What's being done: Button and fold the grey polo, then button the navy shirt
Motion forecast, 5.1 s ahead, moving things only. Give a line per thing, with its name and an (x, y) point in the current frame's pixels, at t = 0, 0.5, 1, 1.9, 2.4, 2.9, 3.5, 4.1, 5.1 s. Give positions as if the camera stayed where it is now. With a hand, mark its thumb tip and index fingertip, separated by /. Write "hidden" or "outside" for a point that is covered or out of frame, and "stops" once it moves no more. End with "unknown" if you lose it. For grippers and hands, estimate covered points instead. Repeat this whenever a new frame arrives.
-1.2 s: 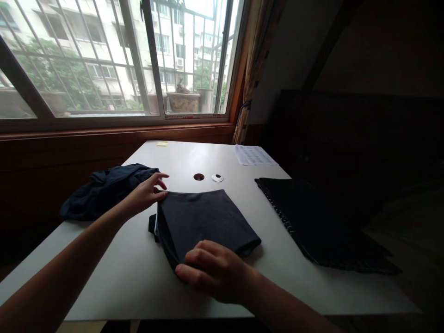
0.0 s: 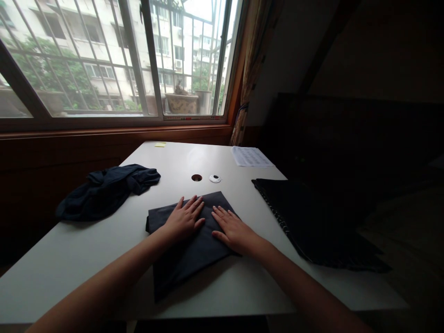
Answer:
grey polo shirt: (192, 242) (192, 242) (191, 240) (197, 235) (196, 233) (192, 230) (191, 237) (188, 242) (187, 243)
left hand: (205, 220)/(207, 204) (192, 221)/(192, 202) (152, 209)/(153, 199) (159, 211)/(154, 214) (156, 207)/(154, 210) (153, 202)/(153, 196) (151, 207)/(154, 203) (182, 233)/(189, 212) (183, 236)/(189, 216)
right hand: (213, 233)/(211, 212) (220, 240)/(218, 218) (223, 241)/(224, 219) (172, 302)/(172, 283) (166, 282)/(173, 277) (165, 276)/(168, 273) (160, 298)/(167, 295) (199, 217)/(197, 202) (193, 217)/(192, 201)

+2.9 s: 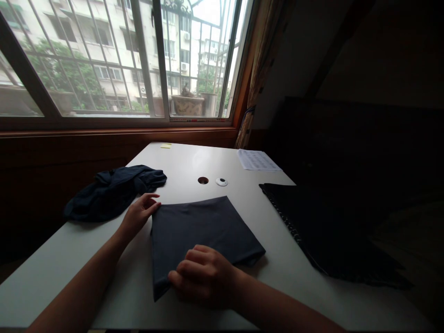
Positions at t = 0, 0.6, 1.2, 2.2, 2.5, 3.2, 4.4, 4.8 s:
grey polo shirt: (201, 236) (199, 243) (195, 248) stops
left hand: (161, 205)/(160, 198) (159, 209)/(161, 205) (189, 238)/(196, 216) (190, 241)/(197, 221) unknown
right hand: (175, 285)/(178, 282) (168, 308)/(175, 304) (206, 222)/(204, 206) (201, 221)/(199, 204) (212, 213)/(212, 198) (222, 245)/(223, 221) (233, 248)/(232, 225) (238, 247)/(233, 228)

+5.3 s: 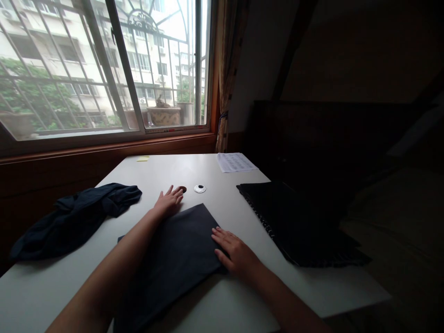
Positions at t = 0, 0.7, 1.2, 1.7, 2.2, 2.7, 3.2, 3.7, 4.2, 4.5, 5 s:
grey polo shirt: (171, 263) (169, 264) (171, 266) (171, 261) (169, 262) (170, 264) (170, 265) (179, 268) (203, 264) stops
left hand: (183, 197)/(184, 190) (152, 235)/(159, 219) (161, 233)/(168, 214) (195, 297)/(206, 260) outside/(154, 298) (133, 301)/(151, 280) (140, 246)/(144, 226) (145, 255)/(154, 235) (163, 231)/(166, 224) (177, 208)/(177, 202) (179, 206)/(180, 198)
right hand: (217, 252)/(210, 236) (219, 250)/(211, 236) (225, 239)/(222, 236) (225, 241)/(223, 229) (225, 241)/(223, 229) (225, 238)/(223, 232) (228, 243)/(223, 226) (231, 222)/(224, 209) (225, 198)/(222, 196) (223, 209)/(224, 201) (224, 208)/(229, 197)

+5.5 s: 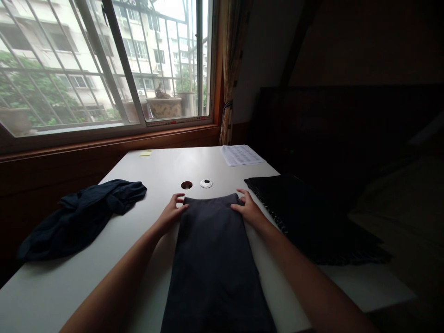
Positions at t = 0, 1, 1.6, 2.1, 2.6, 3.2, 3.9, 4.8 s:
grey polo shirt: (215, 259) (241, 239) (310, 191) (308, 209) (314, 212) (313, 218) (301, 215) (306, 215)
left hand: (190, 204)/(186, 195) (216, 238)/(223, 211) (285, 181)/(267, 164) (293, 212)/(273, 187) (304, 236)/(306, 230) (259, 179)/(256, 178) (254, 176)/(249, 173) (305, 221)/(297, 204)
right hand: (232, 205)/(238, 190) (256, 229)/(248, 216) (327, 170)/(319, 160) (324, 201)/(319, 191) unknown

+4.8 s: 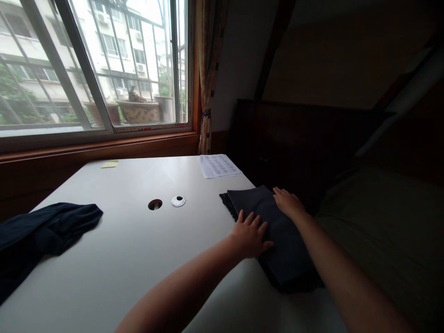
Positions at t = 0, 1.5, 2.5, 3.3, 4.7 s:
navy shirt: (36, 240) (36, 240) (36, 240) hidden (152, 281)
left hand: (275, 244)/(268, 223) (131, 265)/(142, 244) (132, 267)/(140, 246) unknown
right hand: (274, 195)/(271, 189) (258, 248)/(256, 224) (303, 241)/(293, 228) (180, 273)/(169, 259) (189, 263)/(178, 256)

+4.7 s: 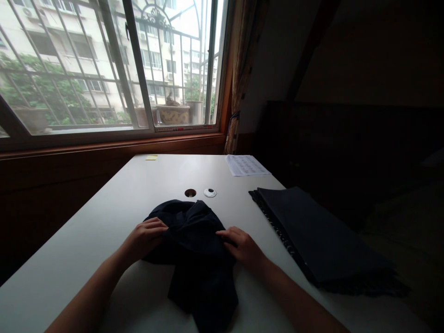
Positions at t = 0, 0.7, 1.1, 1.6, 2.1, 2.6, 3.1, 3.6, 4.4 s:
navy shirt: (194, 252) (198, 252) (207, 243) (213, 236) (199, 235) (191, 227) (204, 236) (215, 254) (203, 258)
left hand: (166, 236)/(171, 237) (184, 257)/(195, 242) (175, 238)/(179, 214) (158, 219)/(158, 221) (129, 207)/(129, 206) (117, 206)/(117, 204) (148, 216)/(152, 211) (163, 244)/(166, 251) (150, 211)/(146, 204)
right hand: (225, 243)/(216, 235) (221, 241)/(216, 240) (256, 216)/(254, 216) (281, 210)/(278, 210) (236, 252)/(231, 237) (233, 248)/(218, 236) (297, 219)/(296, 213) unknown

